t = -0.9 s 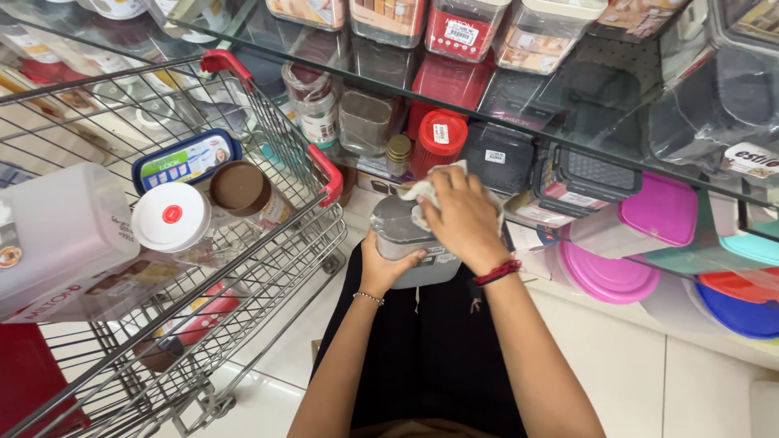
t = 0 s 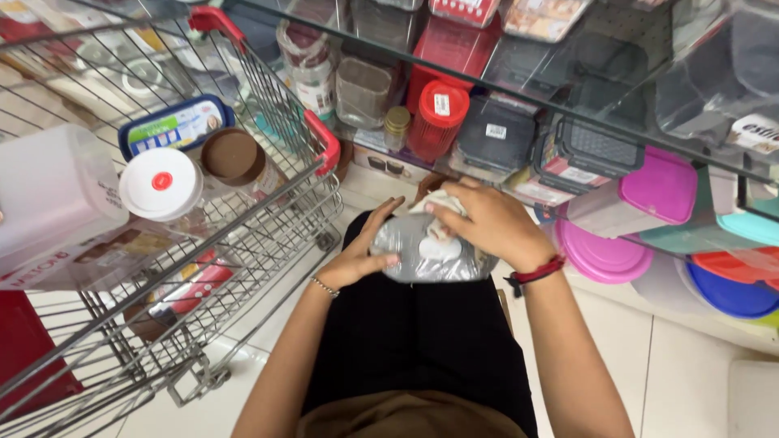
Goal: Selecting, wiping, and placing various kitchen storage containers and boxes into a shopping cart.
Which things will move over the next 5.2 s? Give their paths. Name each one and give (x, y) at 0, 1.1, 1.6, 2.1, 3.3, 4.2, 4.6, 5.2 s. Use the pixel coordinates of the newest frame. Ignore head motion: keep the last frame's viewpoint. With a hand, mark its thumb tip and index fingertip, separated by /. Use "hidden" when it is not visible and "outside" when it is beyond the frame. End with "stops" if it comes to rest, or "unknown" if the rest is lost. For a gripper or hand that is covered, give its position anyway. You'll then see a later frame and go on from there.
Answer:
translucent container with grey lid: (432, 243) (441, 272) (440, 267) (449, 232) outside outside outside outside
translucent container with grey lid: (51, 198) (51, 198) (51, 198) (51, 198) (51, 198) (51, 198) (51, 198) outside
crumpled beige cloth: (441, 212) (431, 232) (438, 209) hidden outside outside outside (199, 80)
left hand: (398, 257)/(400, 199) (400, 293)/(395, 222) (404, 293)/(402, 224) (397, 211)/(410, 202) outside outside outside (121, 200)/(67, 105)
right hand: (435, 210)/(440, 191) (426, 234)/(408, 217) (431, 206)/(423, 197) (466, 272)/(490, 222) outside outside outside (169, 111)/(143, 32)

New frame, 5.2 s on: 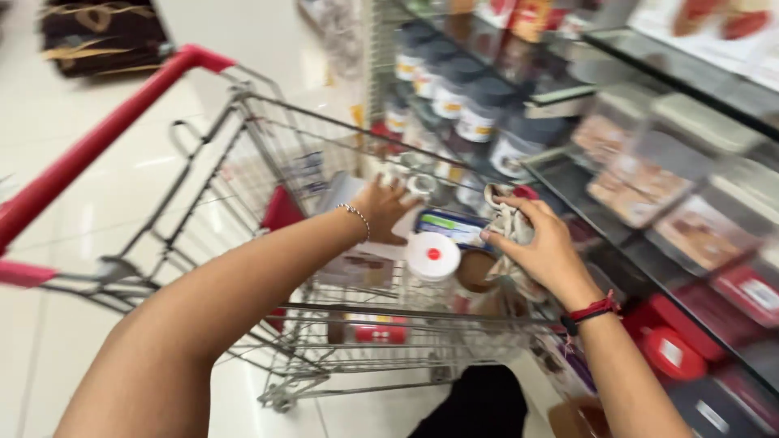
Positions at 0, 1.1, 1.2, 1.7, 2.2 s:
translucent container with grey lid: (355, 214) (560, 93) (686, 67) outside outside
crumpled beige cloth: (508, 231) (594, 198) (675, 206) hidden hidden
left hand: (404, 246)/(419, 196) (562, 74)/(514, 38) (670, 61)/outside outside outside
right hand: (486, 235)/(499, 202) (646, 143)/(611, 145) (738, 159)/(708, 156) unknown

